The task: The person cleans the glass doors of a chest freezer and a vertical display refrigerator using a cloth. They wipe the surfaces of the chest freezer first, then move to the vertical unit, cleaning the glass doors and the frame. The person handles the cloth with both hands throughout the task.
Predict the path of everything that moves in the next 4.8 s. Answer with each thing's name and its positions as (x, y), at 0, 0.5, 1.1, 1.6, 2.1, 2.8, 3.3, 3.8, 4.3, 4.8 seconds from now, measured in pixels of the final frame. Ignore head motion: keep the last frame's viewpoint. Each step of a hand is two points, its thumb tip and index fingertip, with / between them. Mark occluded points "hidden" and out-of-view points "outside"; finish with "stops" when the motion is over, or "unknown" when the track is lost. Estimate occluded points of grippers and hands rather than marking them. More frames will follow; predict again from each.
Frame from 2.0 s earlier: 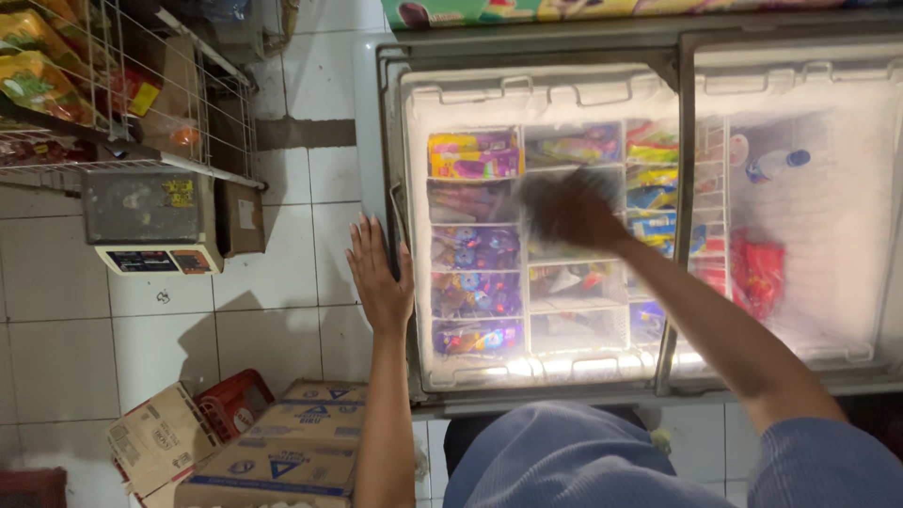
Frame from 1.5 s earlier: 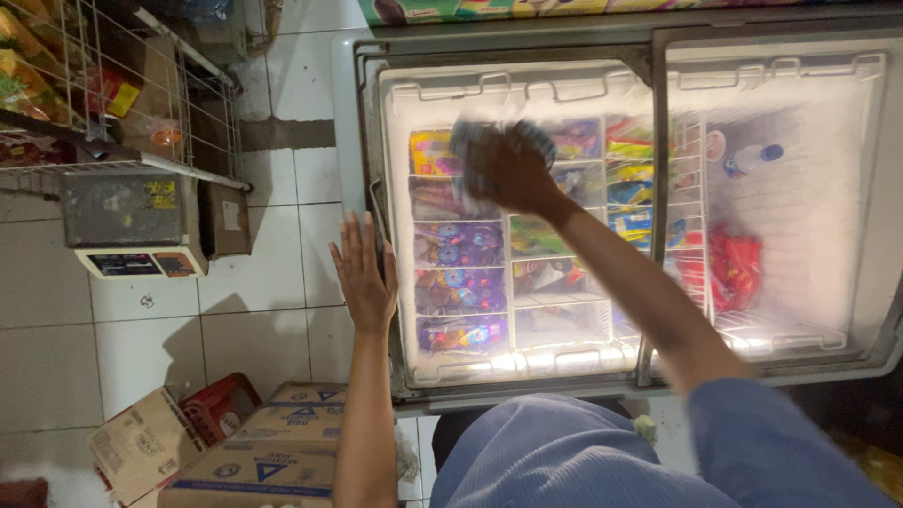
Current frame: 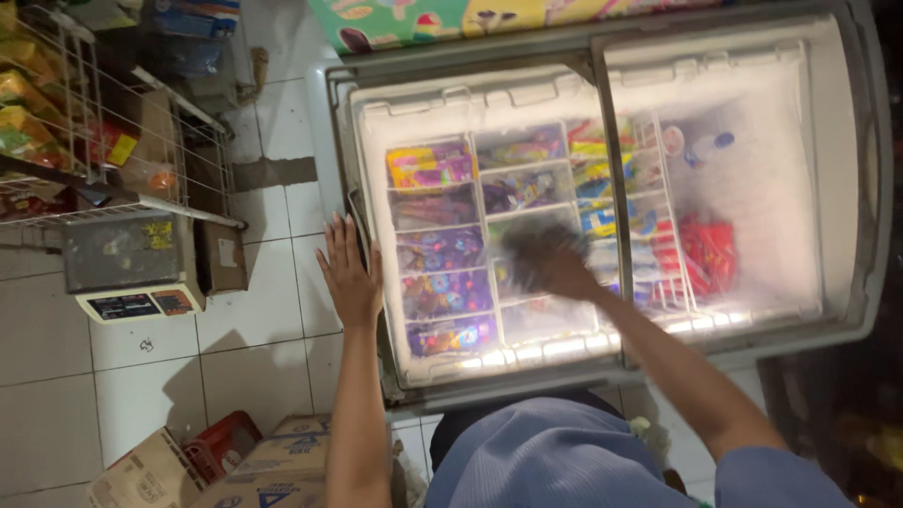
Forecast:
blue and white checkered cloth: (540, 254) (496, 348) (562, 335) (664, 285) (710, 187) (699, 129) (835, 181) (823, 304) (871, 432) outside
left hand: (373, 244)/(347, 218) (376, 252)/(364, 226) (388, 256)/(374, 231) (606, 294)/(618, 263) (650, 259)/(651, 225) (637, 251)/(656, 216) (635, 256)/(656, 226) (696, 335)/(720, 303) (831, 444)/(849, 402) outside
right hand: (521, 277)/(507, 241) (492, 382)/(471, 359) (549, 359)/(537, 332) (666, 290)/(665, 267) (694, 194)/(699, 180) (672, 146)/(689, 109) (796, 178)/(826, 155) (793, 310)/(826, 293) outside/(891, 405) outside

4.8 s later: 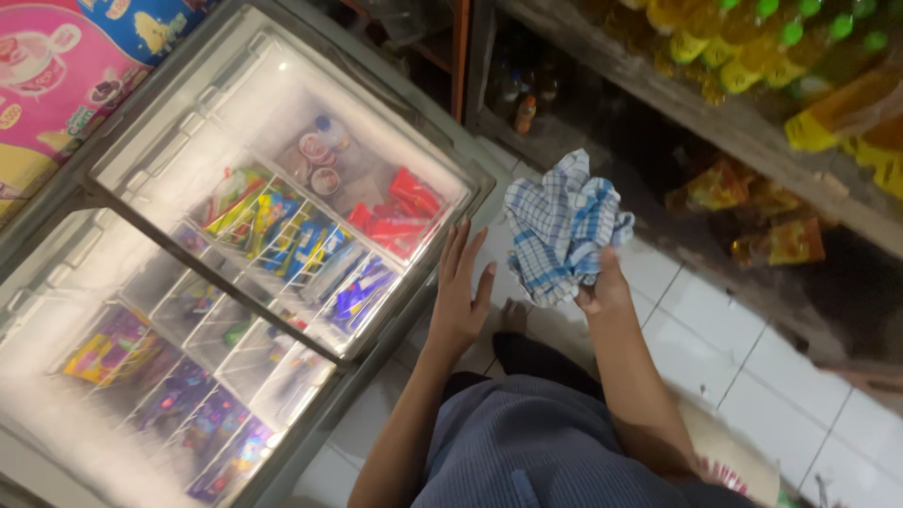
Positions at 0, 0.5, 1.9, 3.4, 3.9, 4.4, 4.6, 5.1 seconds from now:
blue and white checkered cloth: (564, 229) (594, 103) outside outside outside outside outside outside
left hand: (490, 269)/(482, 231) (575, 146)/(534, 111) outside outside outside outside outside outside
right hand: (602, 234)/(579, 213) (599, 117)/(596, 98) outside outside outside outside outside outside

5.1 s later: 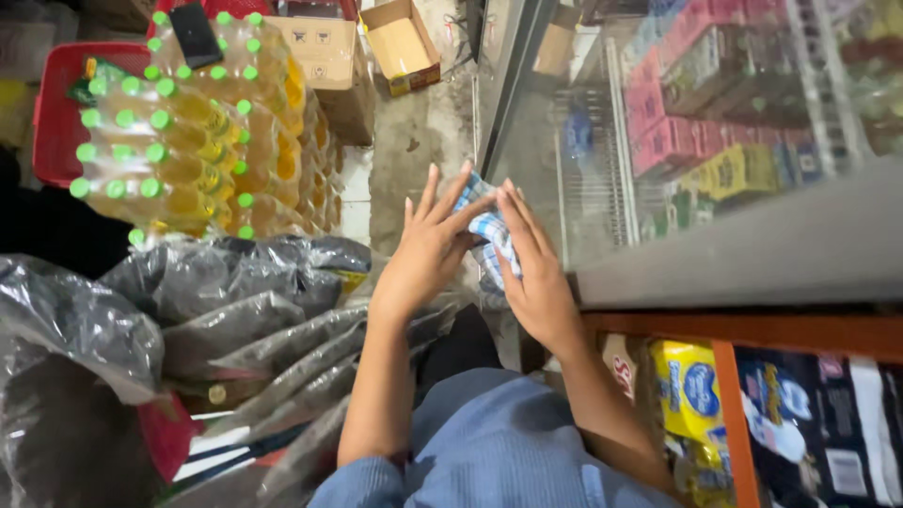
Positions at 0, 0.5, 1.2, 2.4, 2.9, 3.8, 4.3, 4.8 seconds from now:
blue and white checkered cloth: (488, 229) (461, 66) outside outside outside outside outside outside
left hand: (474, 245)/(493, 195) (429, 73)/(473, 45) outside outside outside outside outside outside
right hand: (500, 250)/(500, 189) (464, 96)/(489, 35) outside outside outside outside outside outside

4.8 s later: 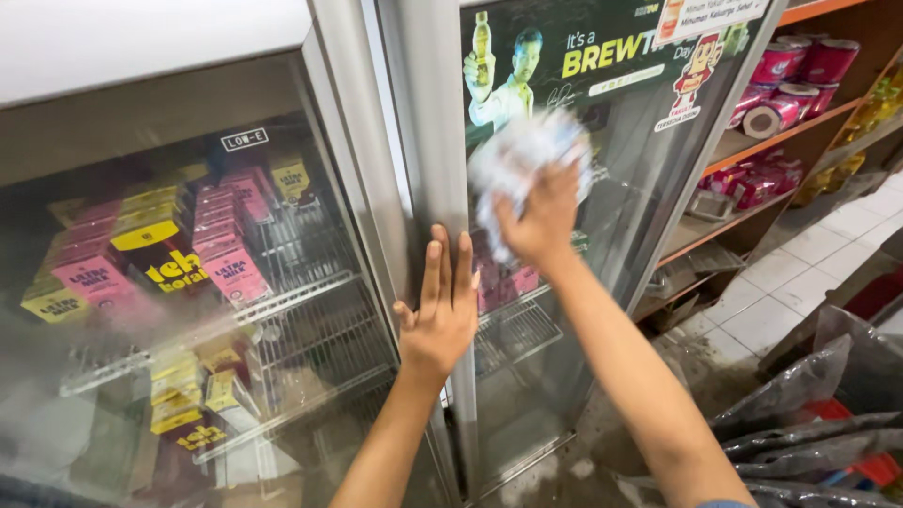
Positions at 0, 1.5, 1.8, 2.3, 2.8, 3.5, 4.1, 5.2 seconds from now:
blue and white checkered cloth: (525, 169) (538, 252) (623, 264) (646, 223) (583, 231) (594, 188) (469, 178) (502, 368)
left hand: (471, 272)/(461, 236) (472, 280)/(462, 242) (476, 282)/(459, 246) (471, 280)/(460, 244) (472, 279)/(461, 243) (452, 286)/(472, 251) (419, 306)/(401, 273) (459, 343)/(464, 315)
right hand: (510, 184)/(539, 141) (515, 276)/(544, 240) (617, 259)/(645, 259) (625, 228)/(663, 226) (562, 237)/(605, 220) (586, 193)/(620, 184) (443, 210)/(451, 185) (496, 364)/(517, 345)

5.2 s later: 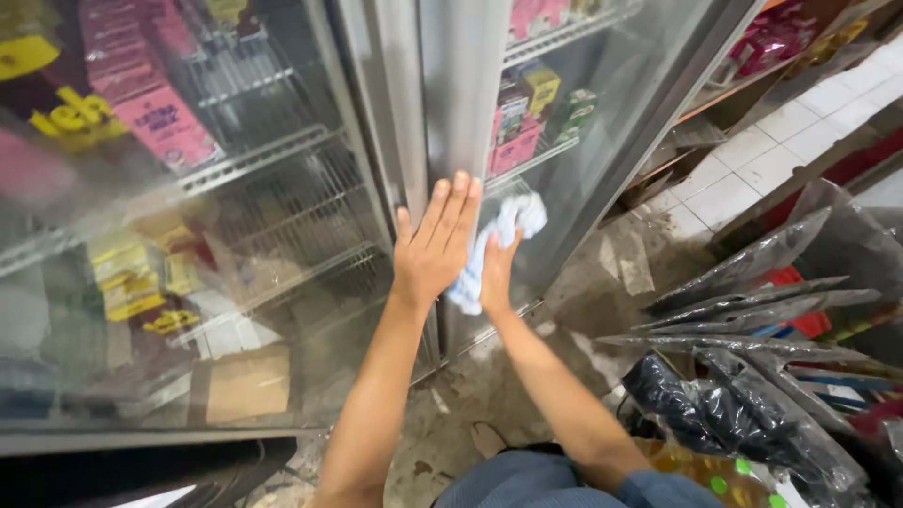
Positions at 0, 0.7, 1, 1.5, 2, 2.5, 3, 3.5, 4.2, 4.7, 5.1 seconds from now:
blue and white checkered cloth: (497, 243) (515, 216) (633, 147) (616, 129) (647, 112) (581, 182) (551, 208) (547, 169) (353, 214) (309, 188) (218, 35)
left hand: (463, 216)/(471, 183) (486, 209)/(478, 177) (483, 205)/(481, 178) (547, 225)/(580, 186) (536, 193)/(564, 153) (531, 198)/(552, 160) (528, 228)/(547, 181) (414, 290)/(424, 237) (168, 328)/(82, 301) (176, 341)/(87, 317) (188, 328)/(96, 313)
right hand: (491, 239)/(512, 219) (490, 227)/(511, 204) (623, 140)/(655, 126) (586, 143)/(625, 121) (632, 113)/(664, 106) (569, 185)/(597, 181) (514, 237)/(533, 213) (545, 177)/(565, 156) (315, 259)/(330, 230) (257, 241)/(265, 200) (161, 131)/(139, 36)

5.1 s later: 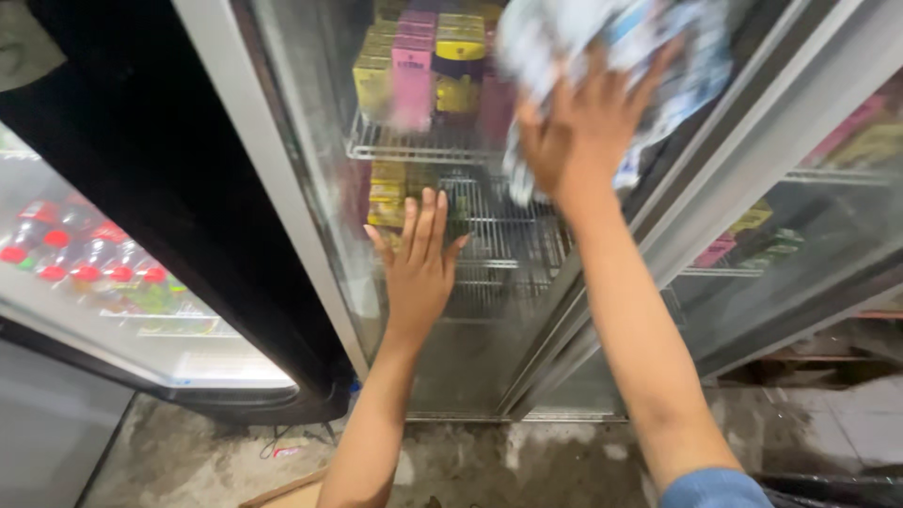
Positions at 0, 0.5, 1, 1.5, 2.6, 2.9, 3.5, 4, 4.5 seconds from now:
blue and white checkered cloth: (607, 71) (584, 34) (465, 45) (508, 167) (460, 306) (464, 306) (574, 259) (485, 322) (441, 329)
left hand: (463, 236)/(438, 196) (363, 223)/(318, 184) (301, 270)/(280, 193) (320, 303)/(300, 225) (339, 327)/(350, 269) (353, 333)/(350, 270) (368, 337)/(357, 275) (347, 310)/(355, 281) (372, 272)/(390, 250)
right hand: (532, 111)/(559, 57) (476, 7)/outside (367, 11)/outside (445, 199)/(453, 150) (439, 321)/(443, 312) (449, 325)/(443, 315) (541, 261)/(571, 242) (459, 316)/(491, 298) (420, 321)/(449, 311)

